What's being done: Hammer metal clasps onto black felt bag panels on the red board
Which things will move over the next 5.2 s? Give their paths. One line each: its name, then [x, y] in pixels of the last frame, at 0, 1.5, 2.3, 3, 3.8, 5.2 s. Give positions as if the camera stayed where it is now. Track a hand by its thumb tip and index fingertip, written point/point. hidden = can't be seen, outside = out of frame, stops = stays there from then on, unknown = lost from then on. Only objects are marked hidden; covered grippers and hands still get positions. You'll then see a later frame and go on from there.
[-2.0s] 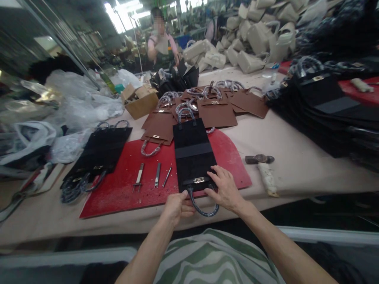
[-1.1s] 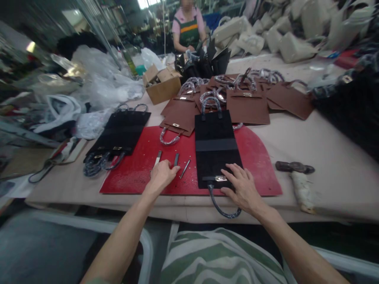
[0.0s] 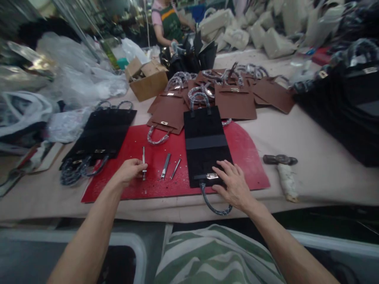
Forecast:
hammer with cloth-wrapped handle: [285, 171] [285, 171] [285, 171] [285, 171] [285, 171] [208, 164]
wide two-pronged metal punch: [144, 162] [186, 166] [185, 167] [183, 166] [190, 170] [195, 170]
left hand: [151, 164]/[146, 168] [192, 172]/[193, 171] [192, 173]/[192, 171] [190, 172]/[193, 169] [194, 174]/[196, 172] [198, 175]/[201, 174]
right hand: [214, 184]/[213, 168] [214, 184]/[213, 169] [215, 185]/[213, 169] [203, 191]/[196, 183] [202, 195]/[196, 184] [228, 177]/[215, 153]

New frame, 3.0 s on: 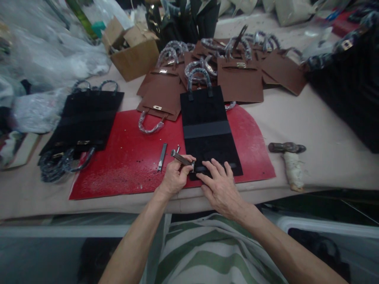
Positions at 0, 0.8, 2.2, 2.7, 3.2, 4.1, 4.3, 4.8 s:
hammer with cloth-wrapped handle: [291, 160] [291, 160] [216, 161] [227, 158] [255, 159] [288, 159] stops
wide two-pronged metal punch: [182, 159] [189, 163] [197, 161] [199, 160] [194, 161] [195, 155] [216, 153] [222, 152]
left hand: [190, 165]/[193, 161] [194, 167]/[196, 164] [199, 168]/[202, 166] [199, 168]/[202, 167] [199, 169]/[201, 165] [208, 160]/[209, 157] [229, 160]/[227, 157] [233, 160]/[231, 157]
right hand: [205, 184]/[196, 175] [203, 189]/[196, 176] [246, 180]/[227, 147] [250, 182]/[236, 162] unknown

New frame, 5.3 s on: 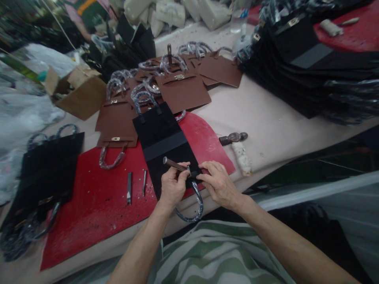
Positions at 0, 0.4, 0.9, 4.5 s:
hammer with cloth-wrapped handle: [238, 149] [238, 149] [238, 149] [216, 165]
wide two-pronged metal punch: [177, 166] [176, 162] [177, 163] [191, 168]
left hand: [187, 170]/[189, 166] [186, 168]/[188, 164] [187, 169]/[189, 165] [200, 179]/[204, 176]
right hand: [204, 181]/[196, 178] [207, 183]/[195, 179] [208, 183]/[195, 179] [231, 196]/[232, 193]

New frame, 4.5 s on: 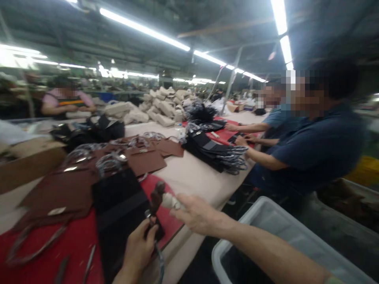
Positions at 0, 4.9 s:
hammer with cloth-wrapped handle: [166, 200] [188, 197]
right hand: [173, 213]/[175, 213] [157, 236]/[153, 227]

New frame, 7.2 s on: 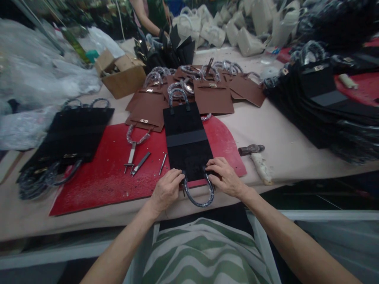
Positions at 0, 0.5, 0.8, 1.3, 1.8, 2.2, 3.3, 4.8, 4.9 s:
narrow flat metal punch: [140, 164] [140, 164] [140, 164] [145, 157] [147, 162] [172, 169] [175, 165] [183, 166] [183, 167]
left hand: [176, 181]/[186, 177] [156, 170]/[163, 168] [122, 164]/[125, 163] [143, 162]/[141, 162] [151, 158]/[147, 160] [175, 165]/[169, 162] [177, 163]/[172, 161] [189, 169]/[190, 168] [189, 169]/[191, 168]

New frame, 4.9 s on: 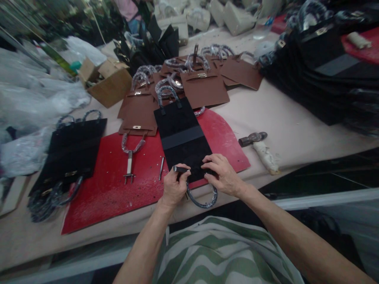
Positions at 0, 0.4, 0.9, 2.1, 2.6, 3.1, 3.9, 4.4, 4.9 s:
hammer with cloth-wrapped handle: [261, 148] [261, 148] [259, 151] [258, 153] [209, 143] [278, 41] [249, 142] [253, 147] [253, 147]
narrow flat metal punch: [181, 170] [183, 168] [185, 167] [182, 167] [187, 166] [189, 165] [188, 167] [183, 171] [177, 172]
right hand: [206, 174]/[201, 169] [251, 154]/[254, 145] [252, 156]/[257, 155] [249, 161]/[254, 166] [215, 169]/[203, 139] [210, 161]/[212, 93] [249, 151]/[252, 155] [204, 173]/[200, 168] [205, 173]/[202, 168]

